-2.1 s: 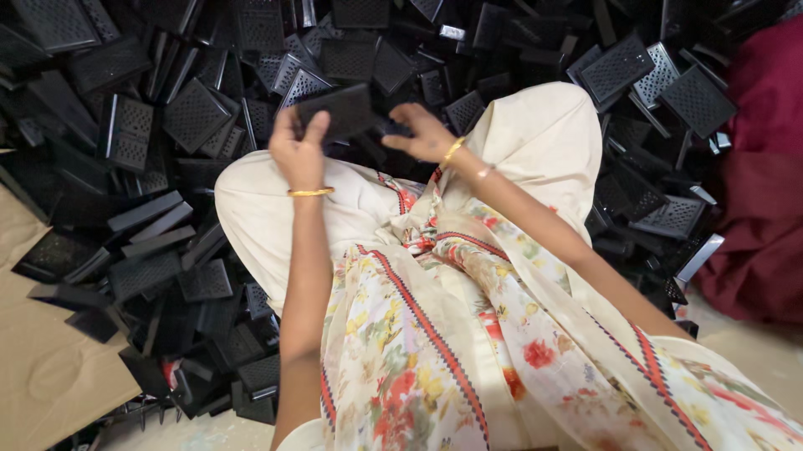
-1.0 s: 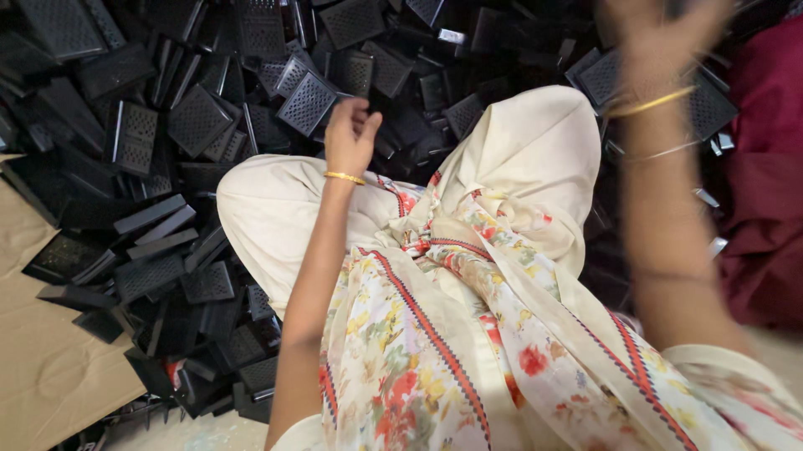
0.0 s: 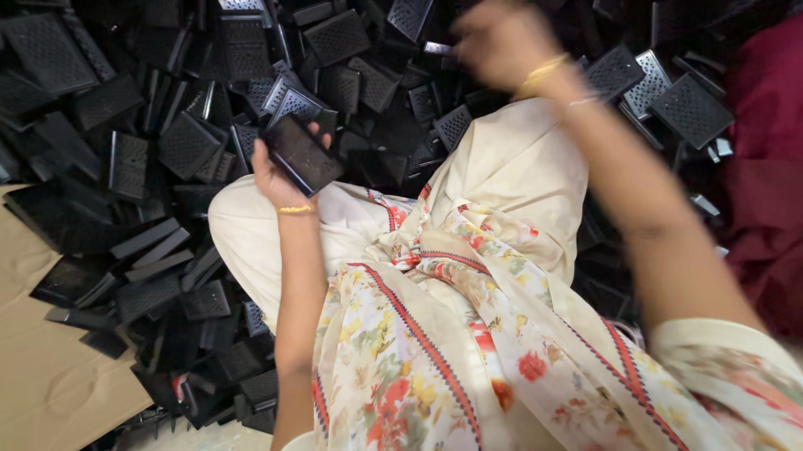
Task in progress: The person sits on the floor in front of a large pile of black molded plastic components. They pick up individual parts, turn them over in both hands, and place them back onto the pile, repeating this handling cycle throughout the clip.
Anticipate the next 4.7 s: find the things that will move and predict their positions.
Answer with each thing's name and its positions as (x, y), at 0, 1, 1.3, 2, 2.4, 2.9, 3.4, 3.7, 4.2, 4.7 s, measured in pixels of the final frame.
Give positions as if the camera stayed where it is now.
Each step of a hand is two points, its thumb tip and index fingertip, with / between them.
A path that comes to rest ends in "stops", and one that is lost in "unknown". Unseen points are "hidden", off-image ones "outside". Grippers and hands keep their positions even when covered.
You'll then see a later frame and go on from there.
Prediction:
black plastic cover: (302, 154) (288, 167) (308, 163) (352, 202) (363, 187) (364, 165) (382, 182) (374, 175) hidden hidden
black perforated plastic shell: hidden (393, 83) (391, 90) (364, 189) (372, 178) (364, 159) (382, 179) (374, 172) hidden hidden
black perforated plastic cover: (297, 108) (297, 108) (297, 108) (297, 108) (297, 108) (297, 108) (297, 108) (297, 108) (270, 105) (285, 118)
left hand: (259, 143)/(289, 122) (271, 169)/(276, 148) (315, 164)/(288, 145) (367, 217)/(348, 172) (387, 223)/(356, 163) (350, 187)/(328, 166) (373, 179)/(362, 162) (341, 146)/(328, 133) (291, 128)/(254, 96) (359, 120)/(347, 97)

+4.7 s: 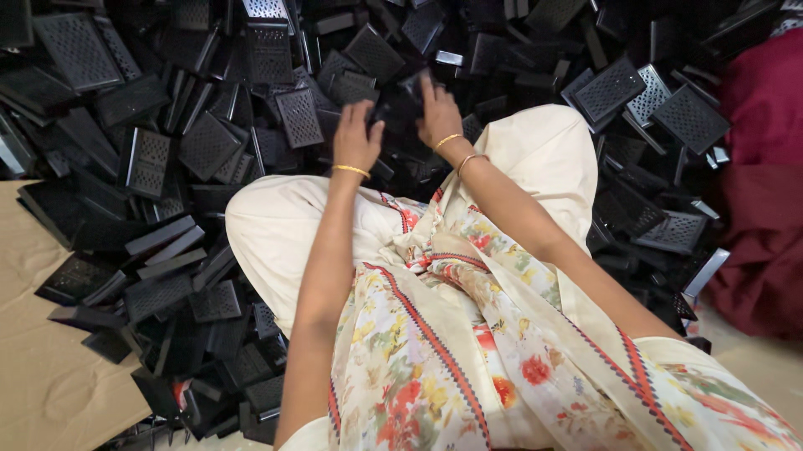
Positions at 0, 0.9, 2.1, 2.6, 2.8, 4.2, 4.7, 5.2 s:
black plastic case: hidden (481, 14) (444, 150) (435, 148) (416, 147) hidden hidden hidden
left hand: (380, 122)/(369, 99) (383, 124)/(377, 99) (440, 194)/(429, 148) (415, 175)/(402, 146) (397, 172)/(381, 147) (371, 170)/(358, 154) (362, 165)/(362, 161) (349, 152)/(343, 141)
right hand: (412, 121)/(416, 69) (458, 16)/outside (466, 184)/(460, 104) (467, 145)/(457, 103) (441, 144)/(441, 120) (726, 26)/outside unknown

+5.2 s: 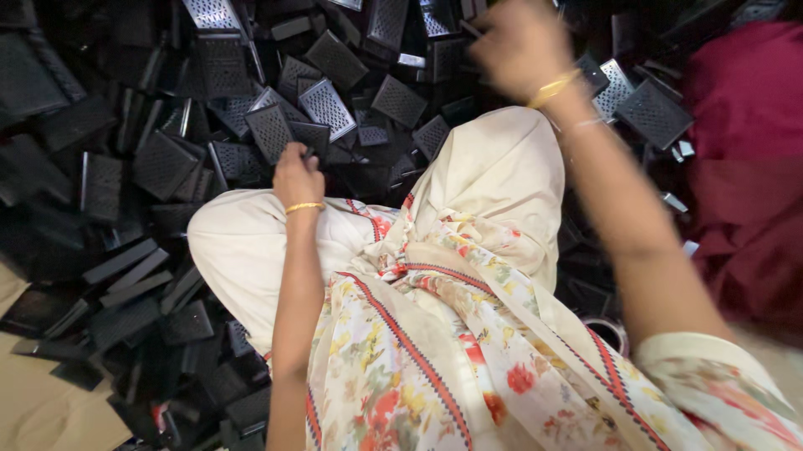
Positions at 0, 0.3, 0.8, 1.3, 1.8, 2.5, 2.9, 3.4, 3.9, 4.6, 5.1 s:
black plastic cover: (307, 155) (293, 165) (339, 173) (367, 182) (338, 184) (361, 184) (369, 178) (360, 174) (361, 189) hidden hidden
black plastic shell: hidden (392, 97) (354, 126) (382, 171) (402, 152) (373, 171) (378, 173) (360, 168) (361, 189) hidden hidden
black perforated plastic case: hidden hidden hidden (375, 125) (375, 125) (375, 125) (375, 125) (375, 125) (374, 113) (364, 113) (354, 139)
left hand: (312, 163)/(306, 153) (292, 169)/(288, 155) (309, 154)/(313, 140) (346, 162)/(340, 166) (368, 193)/(341, 168) (384, 208)/(356, 174) (384, 209)/(359, 176) (344, 189)/(328, 170) (353, 191)/(344, 168) (370, 125)/(359, 127) (367, 166)/(338, 118)

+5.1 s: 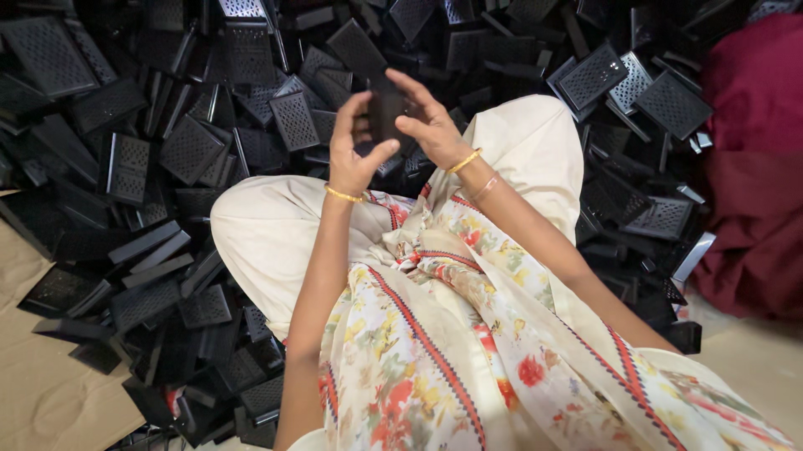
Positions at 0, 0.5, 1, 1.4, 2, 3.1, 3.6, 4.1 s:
black perforated plastic case: (388, 113) (393, 137) (381, 130) (375, 156) (373, 149) hidden hidden hidden
black plastic cover: hidden hidden hidden hidden hidden hidden (365, 154) (297, 140)
left hand: (395, 145)/(368, 97) (404, 174)/(376, 117) (359, 143)/(346, 125) (372, 155)/(343, 140) (376, 147)/(358, 133) (382, 188)/(374, 159) (375, 157)/(370, 148) (299, 152)/(304, 119)
right hand: (396, 126)/(389, 75) (410, 142)/(408, 67) (398, 121)/(397, 102) (371, 150)/(384, 144) (367, 141)/(372, 132) (676, 37)/outside unknown

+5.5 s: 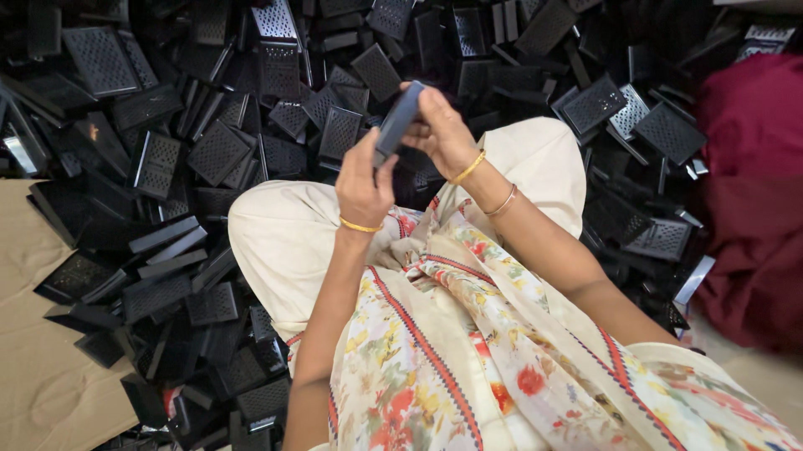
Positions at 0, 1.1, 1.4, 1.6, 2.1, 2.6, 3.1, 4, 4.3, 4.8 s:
black perforated plastic cover: (340, 133) (340, 133) (347, 127) (331, 136) (317, 133) (390, 172) (396, 173) (393, 167) (404, 157) (393, 176)
black perforated plastic shell: hidden hidden hidden hidden (454, 49) (404, 165) (412, 166) (394, 162) (404, 152) (393, 176)
left hand: (390, 153)/(374, 129) (376, 156)/(365, 150) (356, 130)/(347, 133) (316, 130)/(326, 117) (303, 133)/(307, 122) (393, 194)/(388, 162) (402, 207)/(399, 175) (387, 176)/(372, 149) (383, 170)/(371, 148) (374, 151)/(365, 138)
right hand: (428, 99)/(409, 89) (416, 99)/(418, 66) (443, 66)/(455, 15) (439, 68)/(464, 31) (438, 71)/(447, 58) (417, 192)/(414, 142) (423, 206)/(424, 122) (413, 167)/(407, 148) (418, 159)/(418, 147) (470, 81)/(460, 52)

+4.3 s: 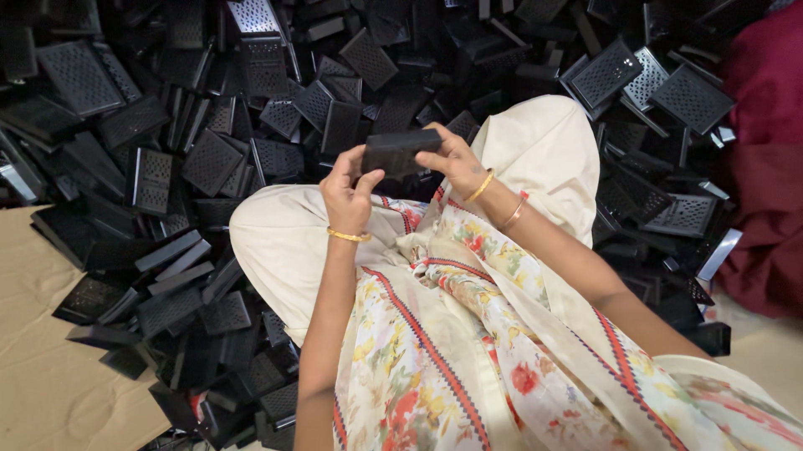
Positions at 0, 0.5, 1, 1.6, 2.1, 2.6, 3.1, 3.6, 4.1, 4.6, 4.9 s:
black perforated plastic cover: (401, 153) (393, 172) (393, 172) hidden hidden hidden hidden hidden hidden hidden hidden
black perforated plastic shell: (401, 148) (393, 172) (393, 172) hidden hidden hidden hidden hidden hidden hidden hidden
black perforated plastic case: hidden (461, 27) (466, 62) (424, 145) (433, 164) (437, 170) (435, 161) (419, 135) (393, 172) (396, 183) (396, 183)
black vented plastic shell: hidden hidden (433, 46) (441, 63) (441, 63) (441, 63) (441, 63) (441, 63) (441, 63) (433, 51) (432, 48)
left hand: (380, 171)/(366, 149) (371, 146)/(360, 133) (362, 133)/(337, 98) (435, 157)/(414, 128) (442, 184)/(426, 148) (449, 195)/(430, 156) (447, 191)/(428, 159) (406, 162)/(388, 138) (381, 168)/(375, 150) (351, 140)/(338, 105) (356, 132)/(359, 113)
right hand: (416, 157)/(415, 142) (467, 61)/(455, 30) (488, 61)/(491, 22) (455, 127)/(434, 100) (477, 167)/(448, 125) (478, 183)/(449, 137) (465, 184)/(440, 138) (451, 117)/(430, 102) (404, 176)/(413, 157) (427, 96)/(430, 63) (441, 77)/(448, 29)

